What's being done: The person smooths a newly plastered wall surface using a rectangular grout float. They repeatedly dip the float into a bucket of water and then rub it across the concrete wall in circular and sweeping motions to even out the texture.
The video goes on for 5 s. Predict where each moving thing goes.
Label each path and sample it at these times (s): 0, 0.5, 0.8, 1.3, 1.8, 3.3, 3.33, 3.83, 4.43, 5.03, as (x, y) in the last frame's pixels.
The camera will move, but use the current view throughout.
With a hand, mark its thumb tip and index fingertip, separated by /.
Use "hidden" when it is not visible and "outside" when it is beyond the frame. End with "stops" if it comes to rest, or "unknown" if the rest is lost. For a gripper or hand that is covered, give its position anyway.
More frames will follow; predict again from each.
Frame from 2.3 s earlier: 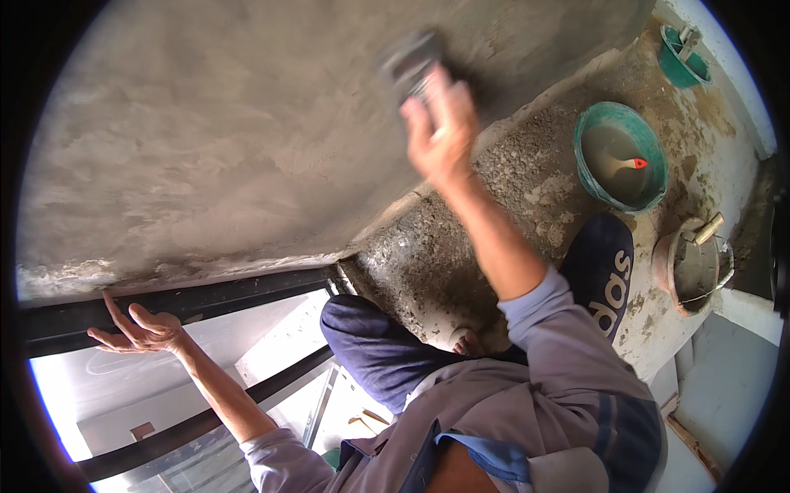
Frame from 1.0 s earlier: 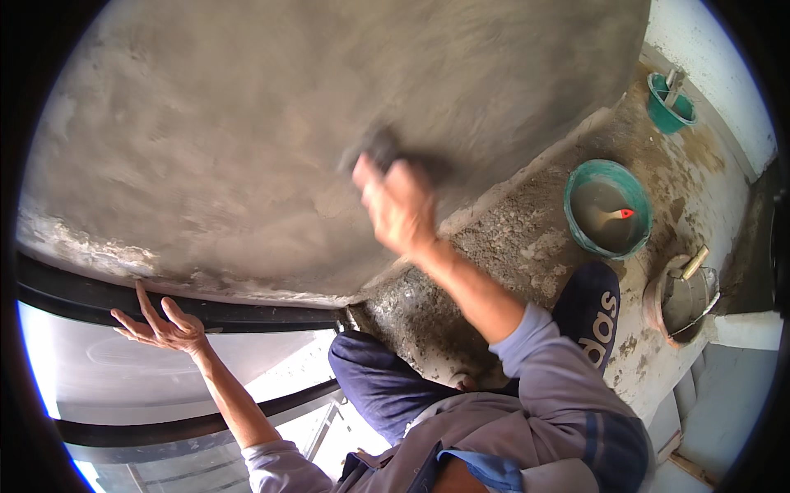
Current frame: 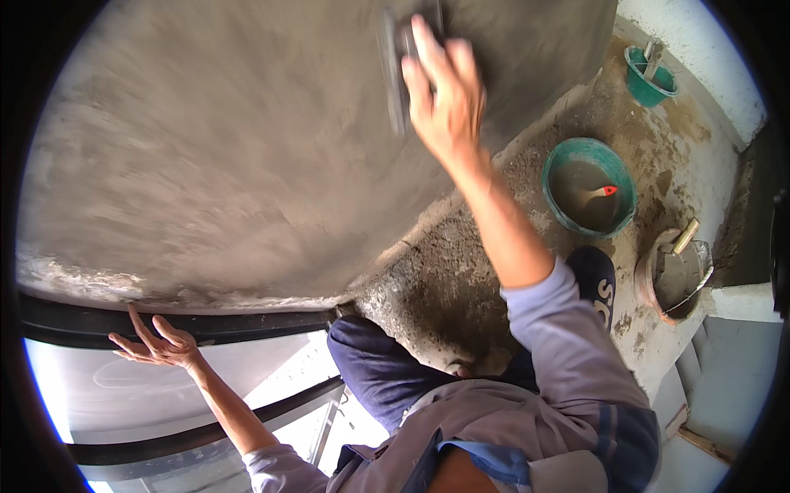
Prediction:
dark rectangular grout float: (415, 64) (435, 198) (448, 47) (483, 19) (460, 157) (449, 96) (423, 123) (395, 163) (449, 119) (419, 157)
left hand: (153, 316)/(131, 300) (155, 311)/(131, 293) (156, 321)/(131, 303) (155, 320)/(128, 302) (154, 317)/(126, 298) (155, 315)/(127, 302) (154, 316)/(126, 304) (146, 314)/(119, 311) (138, 311)/(119, 307) (134, 321)/(111, 316)
right hand: (408, 75)/(414, 39) (429, 192)/(436, 164) (450, 43)/(461, 13) (493, 0)/outside (460, 150)/(474, 125) (447, 89)/(465, 56) (421, 117)/(434, 80) (403, 140)/(410, 110) (453, 96)/(471, 70) (415, 157)/(427, 131)

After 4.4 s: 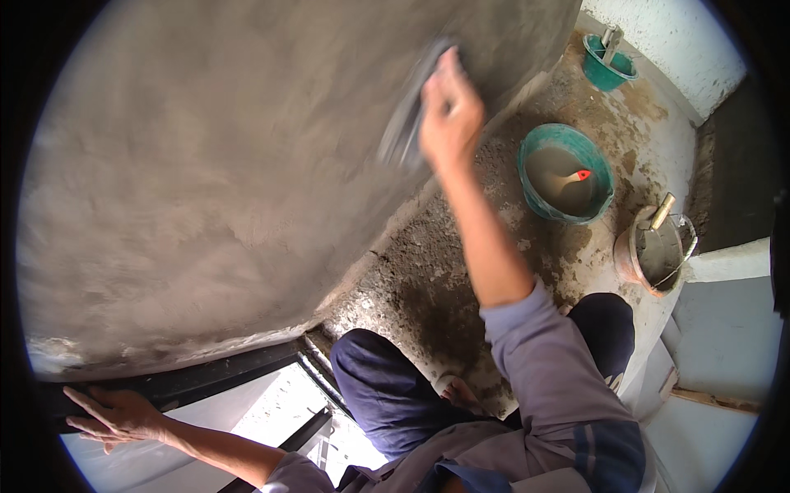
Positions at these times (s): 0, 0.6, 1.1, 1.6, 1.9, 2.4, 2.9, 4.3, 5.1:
dark rectangular grout float: (418, 106) (384, 153) (414, 126) (447, 129) (560, 194) (582, 185) (365, 173) (470, 64) (490, 34)
right hand: (424, 78)/(443, 50) (380, 154)/(393, 122) (420, 106)/(437, 84) (451, 109)/(462, 87) (555, 172)/(556, 163) (580, 164)/(584, 149) (355, 175)/(383, 133) (489, 50)/(509, 32) (509, 22)/(521, 5)

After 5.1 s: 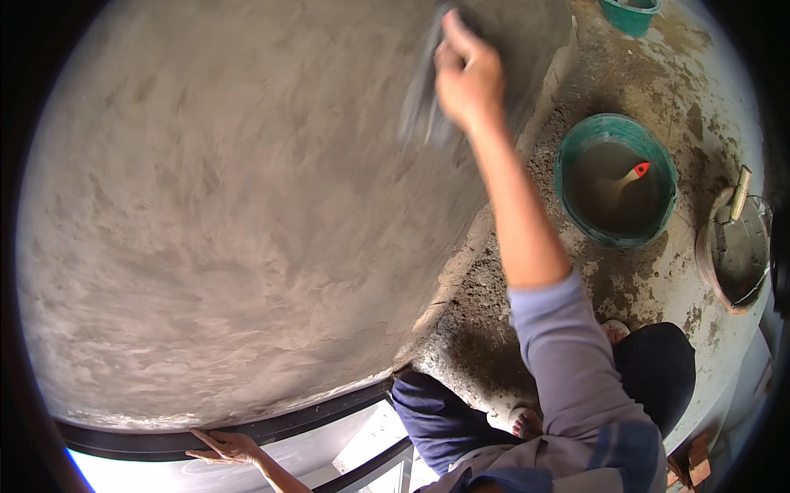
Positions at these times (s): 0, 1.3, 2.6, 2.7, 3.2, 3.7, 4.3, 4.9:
dark rectangular grout float: (433, 76) (403, 2) (234, 199) (271, 155) (384, 258) (378, 242) (421, 187) (419, 192)
right hand: (444, 49)/(446, 18) outside (254, 235)/(209, 210) (287, 192)/(244, 161) (381, 263)/(370, 240) (376, 261)/(361, 235) (431, 157)/(441, 127) (421, 175)/(425, 142)

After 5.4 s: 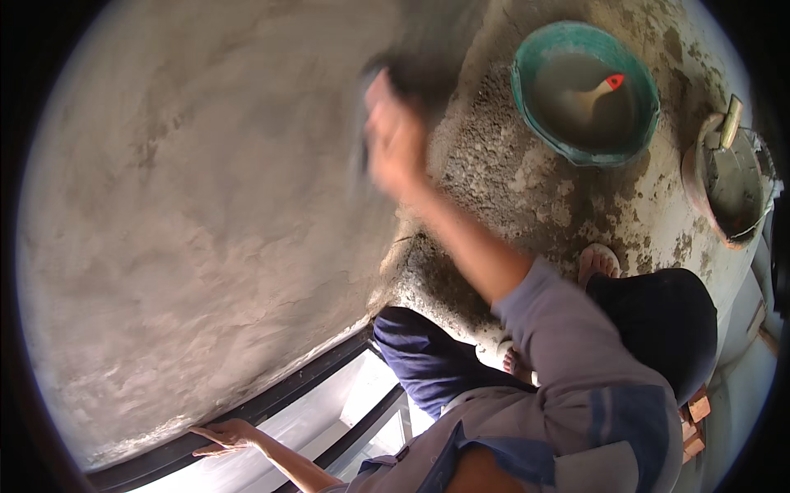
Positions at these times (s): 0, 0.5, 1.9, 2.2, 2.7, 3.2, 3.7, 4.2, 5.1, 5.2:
dark rectangular grout float: (377, 126) (384, 178) (391, 160) (414, 140) (400, 142) (347, 172) (382, 108) (325, 202) (363, 227) (412, 167)
right hand: (383, 116)/(378, 84) (386, 171)/(393, 137) (388, 143)/(412, 109) (422, 118)/(431, 96) (405, 124)/(414, 98) (364, 148)/(368, 113) (384, 87)/(390, 57) (321, 208)/(309, 175) (370, 213)/(384, 184) (421, 140)/(434, 125)

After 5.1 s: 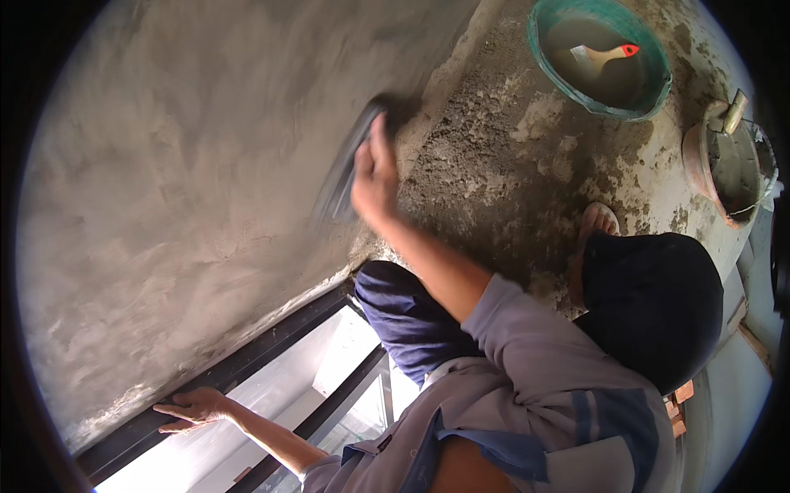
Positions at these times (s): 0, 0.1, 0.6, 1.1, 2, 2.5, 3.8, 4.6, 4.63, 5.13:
dark rectangular grout float: (353, 160) (409, 105) (599, 64) (623, 58) (319, 165) (328, 118) (389, 118) (349, 163) (348, 155) (611, 52)
left hand: (170, 399)/(151, 405) (170, 396)/(151, 402) (177, 383)/(162, 412) (172, 379)/(160, 407) (217, 365)/(204, 400) stops
right hand: (363, 144)/(380, 116) (423, 76)/(436, 65) (584, 39)/(580, 28) (603, 38)/(601, 31) (319, 180)/(301, 155) (326, 117)/(324, 75) (381, 125)/(395, 100) (343, 170)/(344, 135) (344, 162)/(343, 129) (587, 34)/(573, 7)

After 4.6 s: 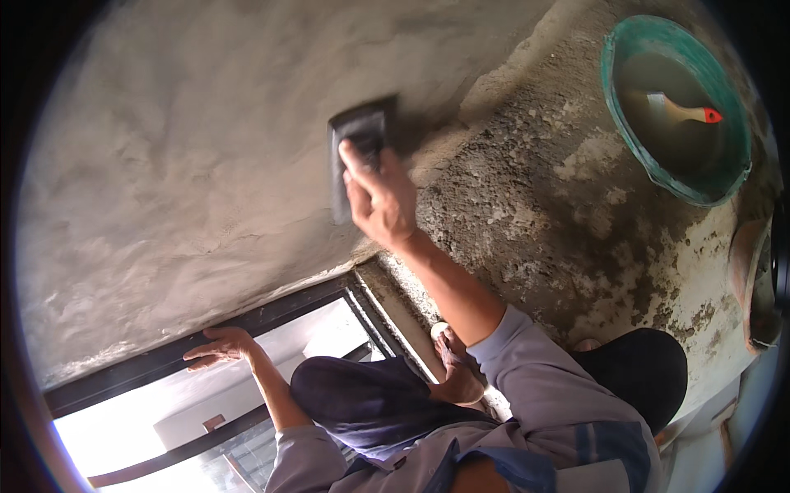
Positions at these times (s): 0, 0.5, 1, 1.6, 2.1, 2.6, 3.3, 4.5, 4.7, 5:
dark rectangular grout float: (359, 160) (695, 115) (716, 128) (400, 141) (386, 166) (392, 105) (363, 108) (387, 46) outside (361, 51)
right hand: (355, 166)/(356, 131) (674, 84)/(663, 45) (703, 98)/(691, 63) (397, 140)/(415, 103) (398, 148)/(418, 113) (381, 105)/(398, 61) (362, 104)/(368, 56) (383, 26)/outside outside (368, 59)/(363, 16)

